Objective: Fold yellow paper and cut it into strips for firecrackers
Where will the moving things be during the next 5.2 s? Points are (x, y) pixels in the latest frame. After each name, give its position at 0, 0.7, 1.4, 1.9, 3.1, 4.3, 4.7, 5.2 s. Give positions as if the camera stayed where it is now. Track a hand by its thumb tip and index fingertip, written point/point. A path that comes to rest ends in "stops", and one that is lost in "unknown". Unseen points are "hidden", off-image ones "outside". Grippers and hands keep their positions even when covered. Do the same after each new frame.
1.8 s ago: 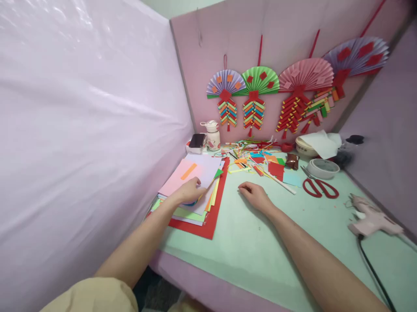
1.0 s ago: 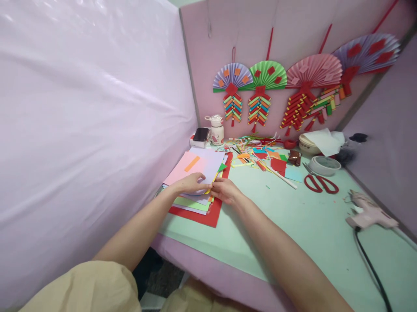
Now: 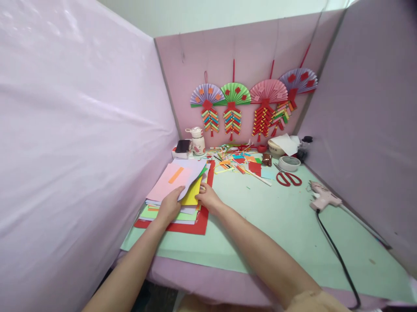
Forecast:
yellow paper sheet: (193, 192) (180, 197) (176, 196) hidden (191, 203) (195, 203) (208, 206) (210, 204)
bunch of pink, lilac and blue paper sheets: (179, 178) (171, 175) (165, 174) (165, 173) hidden (175, 174) (181, 186) (180, 182)
left hand: (181, 196)/(185, 186) (166, 188)/(169, 186) (160, 188)/(163, 185) (161, 188)/(164, 185) unknown

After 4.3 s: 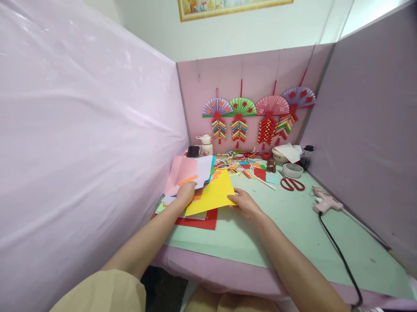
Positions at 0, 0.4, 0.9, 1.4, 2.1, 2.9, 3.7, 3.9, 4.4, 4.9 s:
yellow paper sheet: (212, 193) (221, 197) (221, 197) (230, 193) (261, 207) (264, 214) (263, 213) (263, 214) (263, 213) (266, 213)
bunch of pink, lilac and blue paper sheets: (190, 173) (196, 183) (194, 180) (186, 181) (191, 185) stops
orange and pink paper offcuts: hidden hidden hidden (211, 198) (237, 199) (238, 194) (213, 172) (195, 179) (190, 186) (190, 186)
long red paper strip: hidden hidden hidden hidden (230, 220) (224, 215) (233, 208) (233, 208) (242, 206) (191, 182)
left hand: (194, 188)/(197, 185) (209, 199)/(209, 183) (215, 187)/(221, 184) (210, 183)/(215, 178) (218, 187)/(219, 183) (234, 212)/(230, 187) (209, 186)/(205, 171) (198, 186)/(192, 173) (235, 208)/(233, 205) (220, 190)/(221, 183)
right hand: (226, 197)/(226, 191) (228, 199)/(227, 194) (232, 197)/(230, 192) (246, 186)/(243, 181) (288, 215)/(289, 211) (291, 233)/(292, 228) (291, 233)/(292, 228) (290, 233)/(292, 228) (291, 233)/(292, 229) (295, 233)/(296, 229)

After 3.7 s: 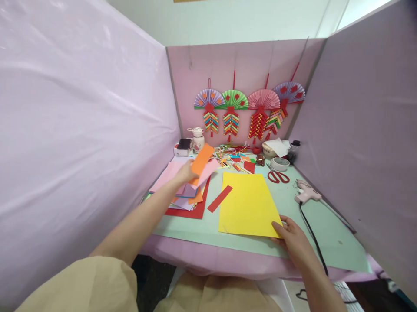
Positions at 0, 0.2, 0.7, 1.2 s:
orange and pink paper offcuts: (203, 164) (184, 171) (178, 178) (178, 178)
long red paper strip: (220, 198) (220, 198) (229, 197) (180, 174)
left hand: (198, 178)/(195, 163) (187, 177)/(182, 165) (223, 199)/(221, 196) (209, 181)/(210, 175)

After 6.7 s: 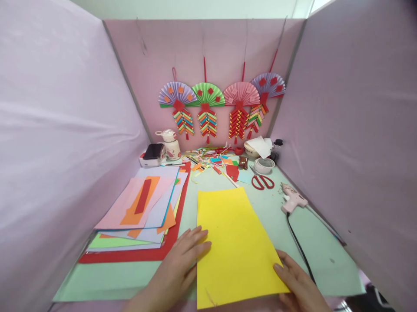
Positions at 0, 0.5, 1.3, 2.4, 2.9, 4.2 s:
yellow paper sheet: (233, 237) (229, 242) (258, 196) (227, 218) (222, 236) (216, 238)
left hand: (194, 260)/(213, 244) (191, 279)/(205, 273) (220, 204)/(210, 192) (209, 243)/(209, 231) (208, 260)/(210, 247) (201, 297)/(204, 265)
right hand: (273, 259)/(268, 250) (269, 277)/(268, 261) (302, 248)/(299, 223) (266, 262)/(272, 244) (215, 293)/(210, 294) (204, 275)/(202, 282)

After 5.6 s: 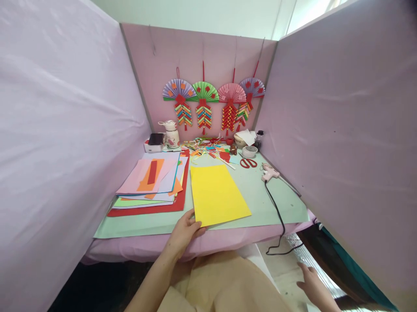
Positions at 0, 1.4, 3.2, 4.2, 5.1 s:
yellow paper sheet: (216, 193) (214, 192) (214, 184) stops
small red paper rectangle: (225, 157) (225, 157) hidden (234, 176) (236, 203)
left hand: (204, 223)/(201, 208) (199, 222)/(205, 210) (203, 218)/(206, 211) (205, 218)/(208, 210) (226, 210)/(231, 203)
right hand: (304, 279)/(297, 268) (248, 211)/(241, 209) unknown

